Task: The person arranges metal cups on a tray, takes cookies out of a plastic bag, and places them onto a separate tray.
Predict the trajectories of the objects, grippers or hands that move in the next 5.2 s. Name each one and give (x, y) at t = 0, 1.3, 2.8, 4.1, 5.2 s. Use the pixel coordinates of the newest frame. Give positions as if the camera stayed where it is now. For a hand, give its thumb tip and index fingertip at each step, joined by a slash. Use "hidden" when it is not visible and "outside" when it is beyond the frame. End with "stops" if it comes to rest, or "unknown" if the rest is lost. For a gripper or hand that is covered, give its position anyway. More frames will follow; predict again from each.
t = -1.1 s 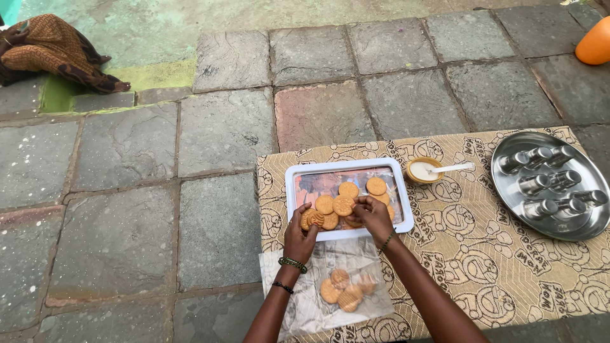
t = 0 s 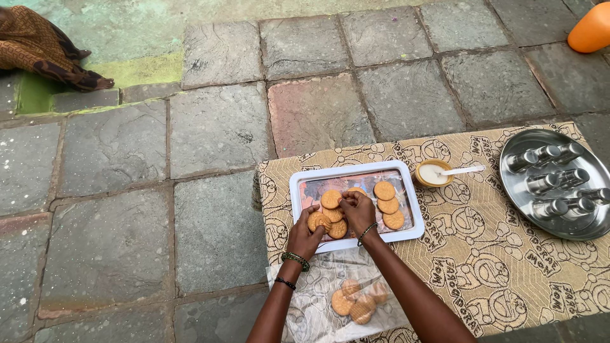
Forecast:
small stack of round cookies: (318, 222) (330, 228) (330, 237) (322, 236) hidden
round golden cookie: (349, 203) (364, 213) stops
left hand: (321, 226)/(316, 208) (338, 235)/(330, 213) (324, 238)/(321, 225) (317, 221)/(326, 222) (333, 232)/(320, 203)
right hand: (340, 199)/(342, 196) (338, 226)/(337, 221) (339, 239)/(339, 234) (395, 229)/(390, 225) (367, 227)/(362, 204)

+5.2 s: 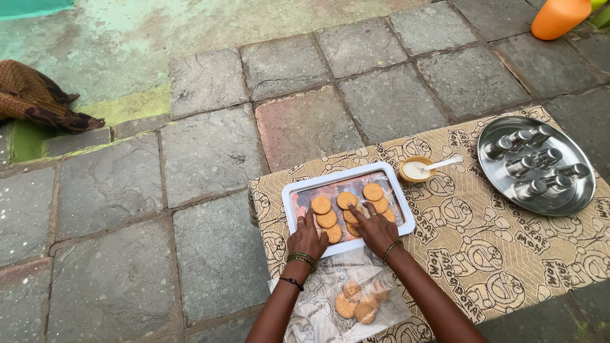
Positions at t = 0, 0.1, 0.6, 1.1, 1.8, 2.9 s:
left hand: (324, 235)/(309, 208) (325, 237)/(307, 208) (349, 219)/(348, 203) (369, 204)/(371, 191) (374, 206)/(374, 194) (345, 212)/(345, 199)
right hand: (356, 226)/(349, 205) (354, 226)/(343, 205) (385, 215)/(387, 202) (380, 218)/(387, 206) (383, 213)/(384, 204) (351, 229)/(354, 218)

